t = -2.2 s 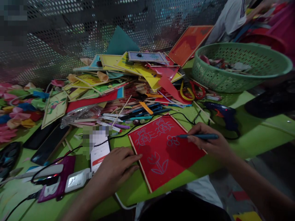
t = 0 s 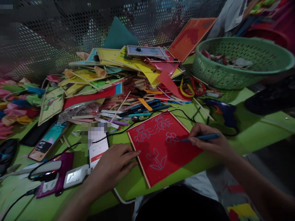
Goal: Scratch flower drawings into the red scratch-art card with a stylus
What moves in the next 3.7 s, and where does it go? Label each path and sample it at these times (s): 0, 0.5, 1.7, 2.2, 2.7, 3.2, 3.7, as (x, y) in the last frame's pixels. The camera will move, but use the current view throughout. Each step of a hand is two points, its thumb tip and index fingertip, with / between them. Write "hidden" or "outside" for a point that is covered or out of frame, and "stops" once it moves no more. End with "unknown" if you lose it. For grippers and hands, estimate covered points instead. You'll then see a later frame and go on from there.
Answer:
blue stylus pen: (199, 138) (200, 139) (205, 139) (205, 138) (199, 138) (198, 139) (202, 140)
right hand: (188, 138)/(193, 141) (188, 138)/(193, 141) (193, 138)/(198, 141) (194, 136)/(197, 138) (188, 138)/(192, 140) (187, 139)/(192, 141) (190, 140)/(196, 142)

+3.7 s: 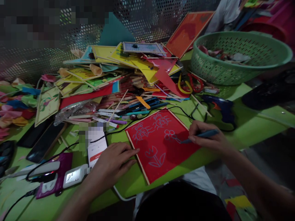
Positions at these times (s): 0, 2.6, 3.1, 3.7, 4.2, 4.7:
blue stylus pen: (200, 136) (206, 134) (207, 135) (205, 135) (206, 135) (207, 136)

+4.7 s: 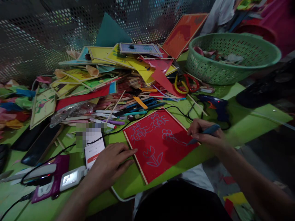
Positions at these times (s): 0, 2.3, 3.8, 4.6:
blue stylus pen: (203, 134) hidden (207, 140) (208, 139)
left hand: (131, 158)/(138, 151) (131, 158)/(137, 151) (128, 131)/(126, 130) (128, 130)/(128, 131)

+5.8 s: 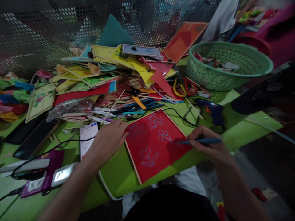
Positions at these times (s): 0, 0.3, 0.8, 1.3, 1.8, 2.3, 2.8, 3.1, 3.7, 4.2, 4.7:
blue stylus pen: (200, 142) (198, 140) (200, 137) (201, 136) (202, 137) (199, 139) (196, 138) (196, 137) (199, 136) (206, 137) (202, 145)
right hand: (188, 140)/(192, 142) (187, 138)/(191, 140) (187, 134)/(192, 137) (189, 133)/(194, 136) (189, 134)/(194, 136) (188, 136)/(192, 138) (186, 136)/(190, 138) (185, 135)/(189, 136) (188, 133)/(192, 135) (194, 135)/(198, 137) (191, 144)/(193, 145)

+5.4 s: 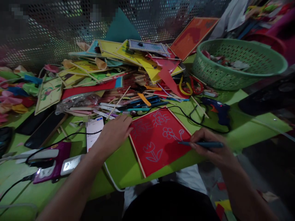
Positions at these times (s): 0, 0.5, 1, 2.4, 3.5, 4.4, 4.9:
blue stylus pen: (201, 144) (190, 146) hidden (190, 144) (199, 142) (214, 133) (213, 132)
left hand: (130, 127)/(129, 128) (130, 128)/(129, 127) (130, 128)/(130, 127) (131, 128)/(129, 127) (130, 128)/(130, 127) (130, 125)/(129, 126) (136, 156)/(133, 143)
right hand: (190, 143)/(193, 145) (181, 146)/(184, 148) unknown

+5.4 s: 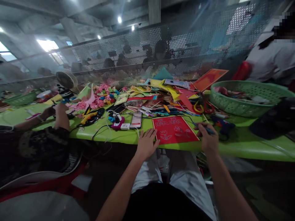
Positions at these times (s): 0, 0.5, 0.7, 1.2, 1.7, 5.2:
left hand: (159, 140)/(157, 131) (157, 138)/(157, 130) (156, 138)/(157, 130) (156, 140)/(157, 130) (157, 140)/(157, 131) (147, 110)/(146, 112)

